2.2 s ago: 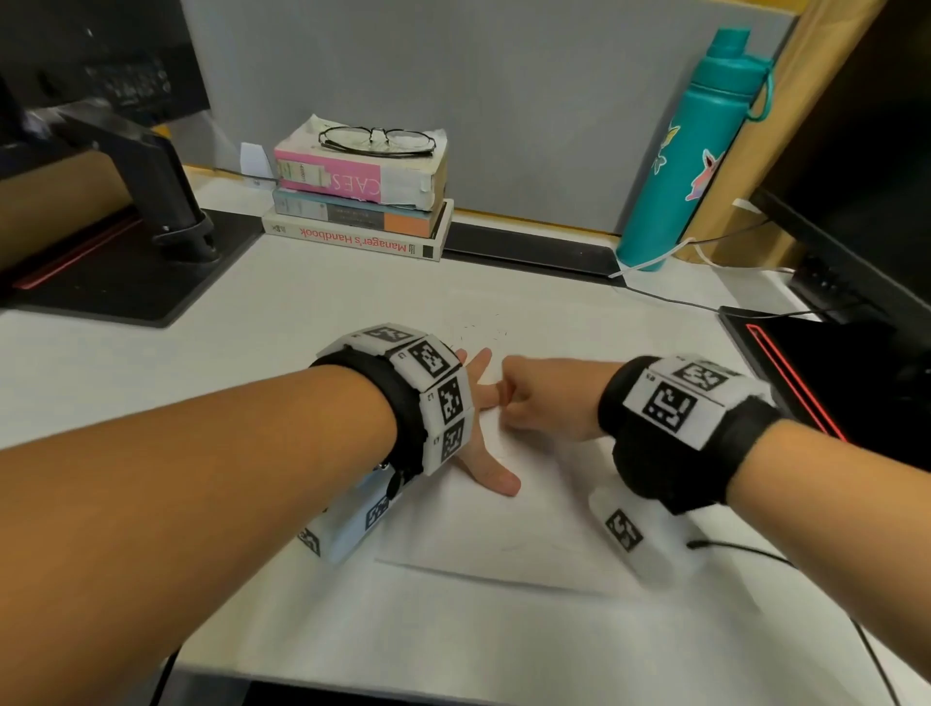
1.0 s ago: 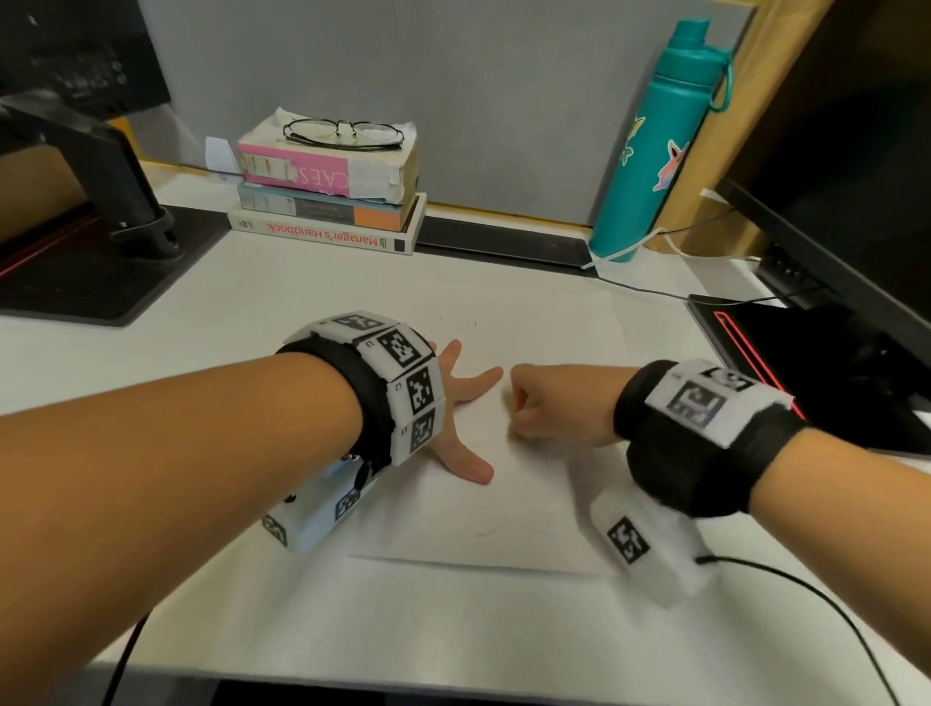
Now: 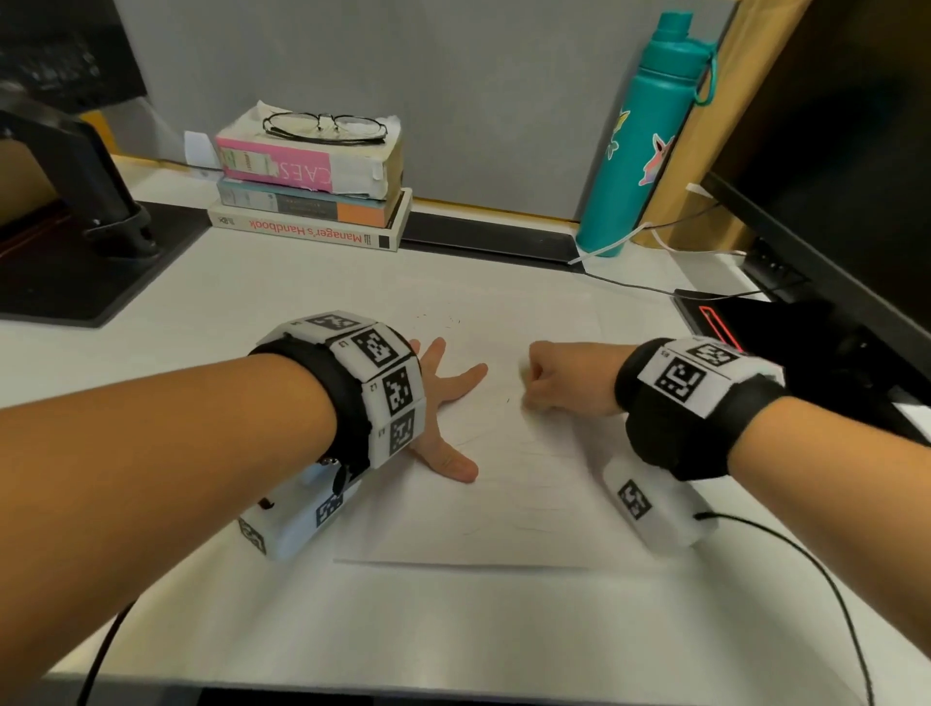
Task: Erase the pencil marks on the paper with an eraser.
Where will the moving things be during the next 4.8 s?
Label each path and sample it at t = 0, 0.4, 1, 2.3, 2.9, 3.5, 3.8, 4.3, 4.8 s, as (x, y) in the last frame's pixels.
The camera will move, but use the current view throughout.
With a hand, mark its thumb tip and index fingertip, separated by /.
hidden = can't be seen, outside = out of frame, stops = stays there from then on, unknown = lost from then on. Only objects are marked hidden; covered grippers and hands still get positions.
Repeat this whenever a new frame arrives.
left hand: (472, 477)/(485, 361) (469, 478)/(484, 362) (518, 482)/(544, 370) (538, 464)/(513, 351) (534, 474)/(507, 354) (594, 456)/(586, 390) (582, 475)/(573, 406) (428, 494)/(444, 360) (431, 497)/(457, 372)
right hand: (520, 396)/(530, 400) (515, 377)/(522, 374) (568, 346)/(577, 364) (532, 381)/(545, 381) (544, 329)/(549, 333) (564, 337)/(562, 352) (560, 344)/(566, 355) (490, 357)/(496, 358) (442, 407)/(453, 403)

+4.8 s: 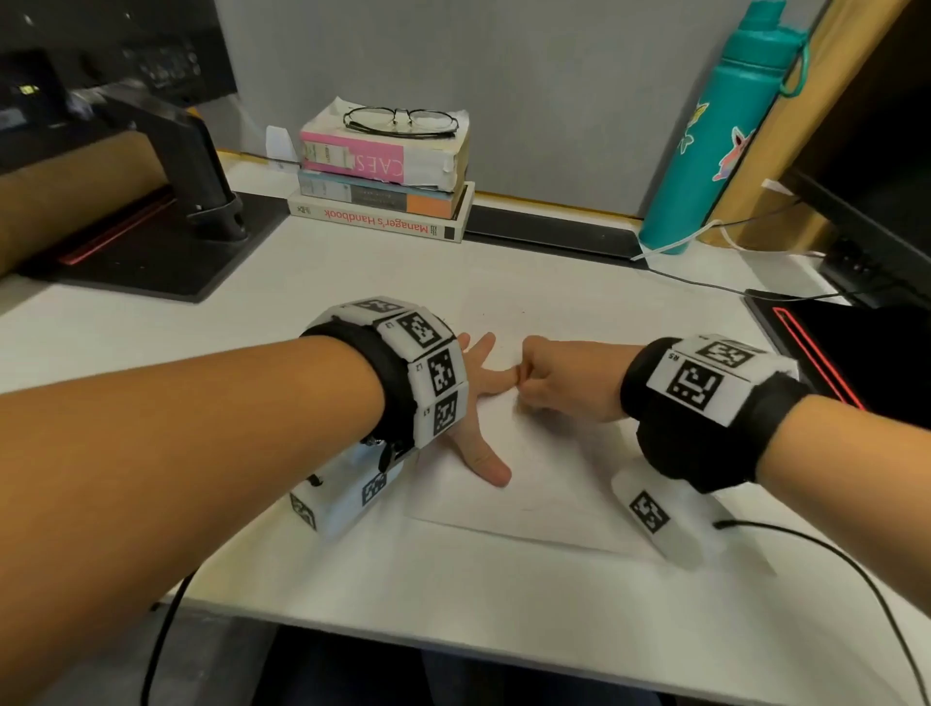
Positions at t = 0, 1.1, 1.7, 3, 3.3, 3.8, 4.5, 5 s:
left hand: (500, 478)/(523, 361) (502, 483)/(528, 355) (502, 488)/(528, 356) (503, 488)/(526, 357) (675, 538)/(673, 441) (555, 460)/(543, 349) (516, 498)/(536, 369) (520, 500)/(536, 366)
right hand: (513, 392)/(524, 389) (539, 392)/(550, 389) (568, 402)/(581, 402) (631, 376)/(647, 382) (633, 376)/(657, 392) (620, 376)/(642, 392) (514, 406)/(526, 406) (533, 406)/(543, 410)

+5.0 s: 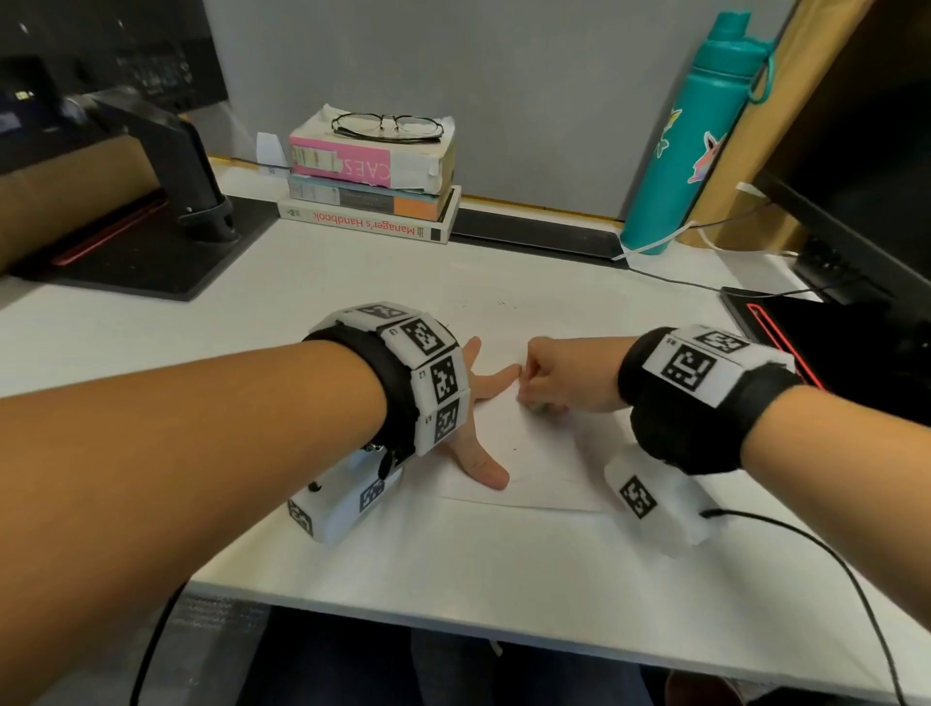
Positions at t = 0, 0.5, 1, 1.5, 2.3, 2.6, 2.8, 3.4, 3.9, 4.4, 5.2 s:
small beige eraser: hidden hidden hidden hidden hidden hidden hidden (610, 376) (571, 386) (588, 377) (612, 363)
left hand: (500, 486)/(517, 360) (500, 483)/(518, 359) (502, 480)/(515, 357) (506, 479)/(526, 356) (502, 483)/(524, 361) (497, 484)/(526, 362) (498, 483)/(527, 364) (611, 438)/(577, 357) (553, 473)/(537, 352) (554, 472)/(536, 349) (649, 450)/(624, 393)
right hand: (513, 395)/(522, 400) (527, 404)/(534, 404) (536, 410)/(537, 402) (545, 419)/(549, 412) (588, 423)/(603, 426) (603, 423)/(622, 424) (653, 396)/(664, 412) (611, 360)/(619, 384) (563, 379)/(588, 399) (570, 395)/(578, 413) (613, 353)/(621, 364)

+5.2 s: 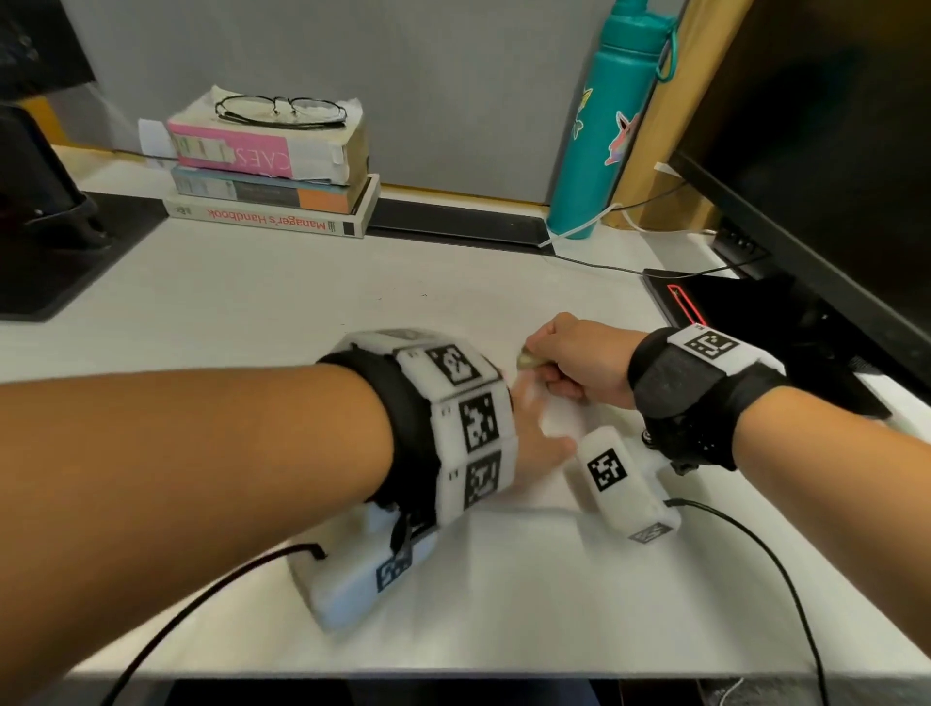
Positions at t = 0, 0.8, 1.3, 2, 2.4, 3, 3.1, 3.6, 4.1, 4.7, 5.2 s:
left hand: (564, 448)/(542, 388) (401, 505)/(431, 367) (401, 504)/(440, 376) (413, 514)/(446, 381) (408, 511)/(455, 373) (412, 501)/(453, 361) (414, 502)/(456, 363) (416, 500)/(455, 361) (416, 502)/(454, 362) (414, 504)/(453, 364) (481, 525)/(497, 381)
right hand: (529, 347)/(535, 359) (438, 395)/(455, 396) (387, 448)/(390, 445) (412, 444)/(420, 437) (417, 452)/(413, 442) (463, 415)/(467, 414) (452, 427)/(441, 424) (532, 426)/(548, 445) (474, 452)/(494, 453) (465, 445)/(482, 450) (531, 353)/(546, 375)

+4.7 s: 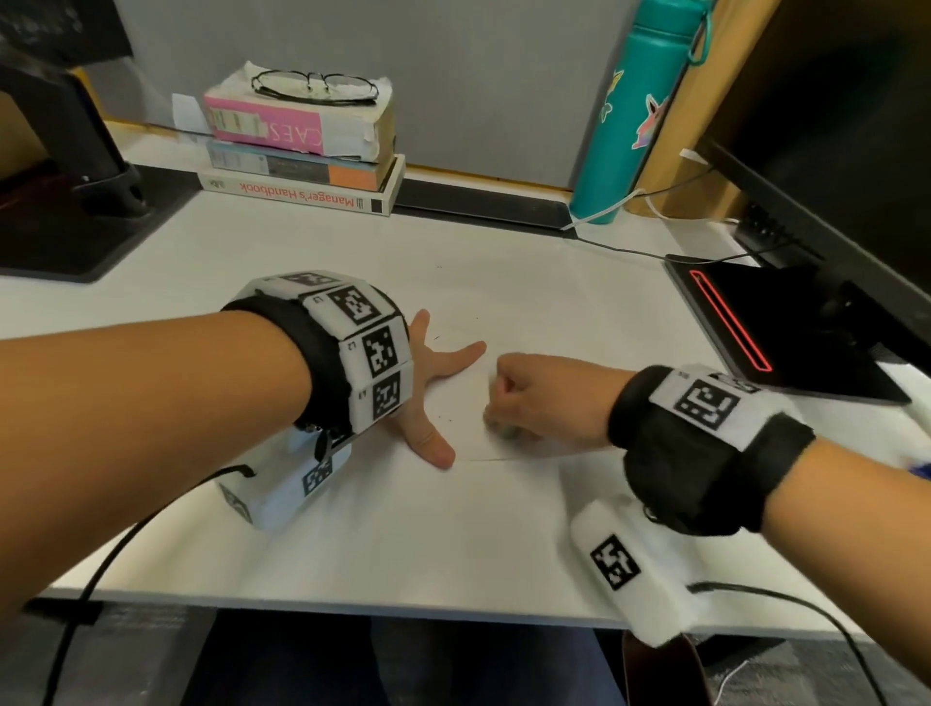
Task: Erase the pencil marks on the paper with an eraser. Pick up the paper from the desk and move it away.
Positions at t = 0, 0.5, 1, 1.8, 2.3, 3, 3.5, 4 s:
white sheet of paper: (486, 358) (486, 358) (486, 358) (486, 358) (474, 332) (405, 191) (333, 135) (343, 168)
small beige eraser: hidden (564, 341) (568, 344) hidden hidden hidden (607, 306) (607, 306)
left hand: (444, 466)/(480, 337) (510, 485)/(524, 353) (585, 476)/(564, 410) (470, 401)/(465, 341) (466, 395)/(464, 340) (396, 252)/(398, 170) unknown
right hand: (495, 411)/(511, 415) (557, 328)/(573, 347) (561, 323)/(578, 341) (620, 328)/(637, 340) (573, 338)/(580, 352) (472, 108)/(457, 122) (376, 30)/(375, 58) (335, 30)/(324, 29)

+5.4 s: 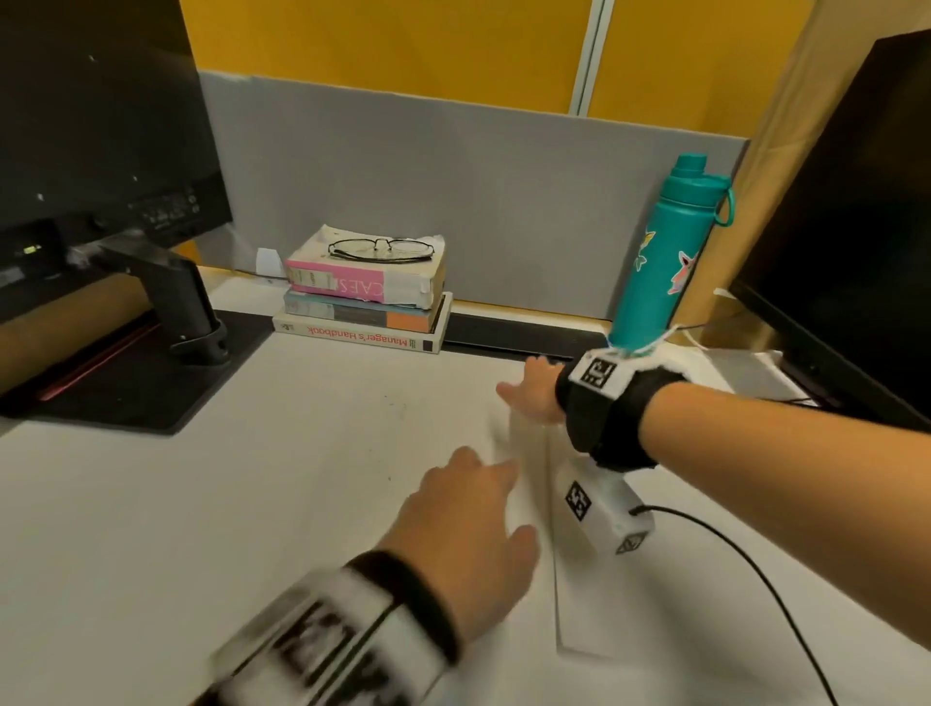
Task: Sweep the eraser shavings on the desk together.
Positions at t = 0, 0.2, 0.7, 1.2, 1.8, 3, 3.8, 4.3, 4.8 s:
dark eraser shavings: (396, 408) (396, 408) (361, 393) (315, 416) (296, 446) (296, 446) (292, 501) (289, 531) (276, 544)
left hand: (535, 505)/(531, 443) (355, 527)/(372, 440) (146, 572)/(162, 503) (136, 592)/(141, 493) (120, 567)/(121, 492) (117, 563)/(128, 491) unknown
right hand: (496, 382)/(529, 372) (456, 411)/(510, 395) (373, 447)/(408, 406) (352, 429)/(368, 387) (422, 422)/(471, 387) (353, 405)/(375, 370) unknown

